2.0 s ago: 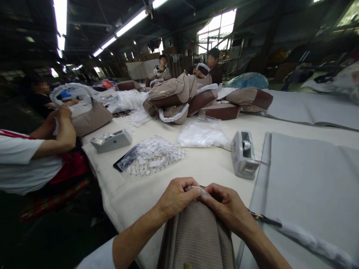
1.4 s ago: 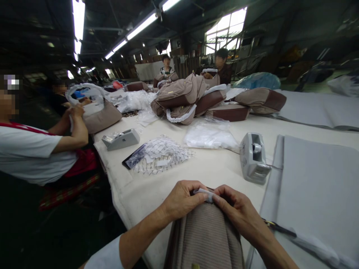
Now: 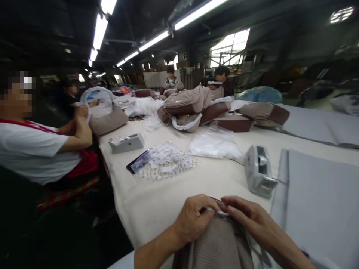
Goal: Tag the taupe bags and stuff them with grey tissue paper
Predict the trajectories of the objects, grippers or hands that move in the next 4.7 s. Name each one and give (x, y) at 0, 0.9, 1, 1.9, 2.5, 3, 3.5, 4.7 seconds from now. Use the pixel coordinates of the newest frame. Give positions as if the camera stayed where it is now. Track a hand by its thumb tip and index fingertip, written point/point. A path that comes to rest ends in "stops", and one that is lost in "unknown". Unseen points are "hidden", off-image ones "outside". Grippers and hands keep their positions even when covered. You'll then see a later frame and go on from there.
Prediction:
taupe handbag with white-wrapped strap: (216, 245) (215, 260) (217, 259) (222, 243) (223, 243) (214, 254) (213, 253) outside
small white paper strip: (219, 211) (210, 205) (212, 210) (209, 213) (210, 215) (217, 215) (217, 216) (219, 220)
left hand: (212, 212)/(223, 213) (218, 211)/(222, 210) (217, 214)/(223, 216) (213, 213)/(211, 221) (210, 214)/(212, 219) (209, 220)/(213, 217) (212, 221)/(216, 224) (212, 214)/(214, 215)
right hand: (225, 208)/(218, 206) (221, 216)/(217, 215) (220, 218)/(217, 218) (274, 170)/(282, 173) (262, 194)/(269, 200) (223, 218)/(226, 221) (219, 219)/(224, 222) (217, 223)/(227, 221)

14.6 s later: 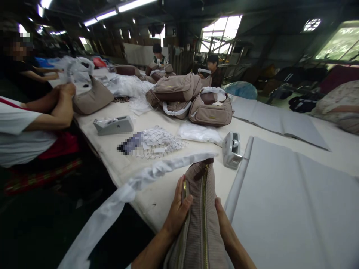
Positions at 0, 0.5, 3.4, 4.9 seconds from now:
taupe handbag with white-wrapped strap: (197, 220) (198, 219) (221, 203) (235, 209)
small white paper strip: hidden hidden (213, 181) (230, 187)
left hand: (186, 196)/(180, 177) (200, 190)/(198, 170) (216, 181)/(214, 181) (234, 185)/(234, 189)
right hand: (222, 197)/(212, 185) (229, 207)/(216, 202) unknown

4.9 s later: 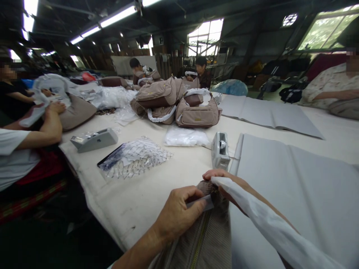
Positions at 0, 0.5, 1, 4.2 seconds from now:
taupe handbag with white-wrapped strap: (205, 235) (204, 233) (204, 232) (197, 217)
small white paper strip: (203, 203) (207, 192) (203, 196) (192, 198)
left hand: (207, 201)/(209, 205) (207, 191)/(211, 194) (205, 196)/(210, 197) (191, 204)/(198, 201)
right hand: (217, 186)/(207, 177) (229, 209)/(220, 205) (214, 203)/(204, 181) (206, 196)/(196, 199)

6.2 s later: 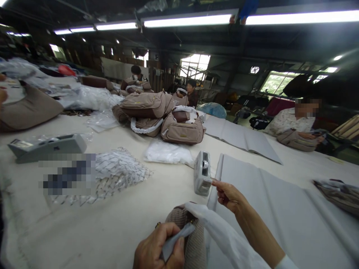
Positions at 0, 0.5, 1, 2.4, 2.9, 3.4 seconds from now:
taupe handbag with white-wrapped strap: hidden (182, 261) outside outside outside outside
small white paper strip: hidden (183, 232) (189, 235) (181, 247) (179, 255) (175, 249)

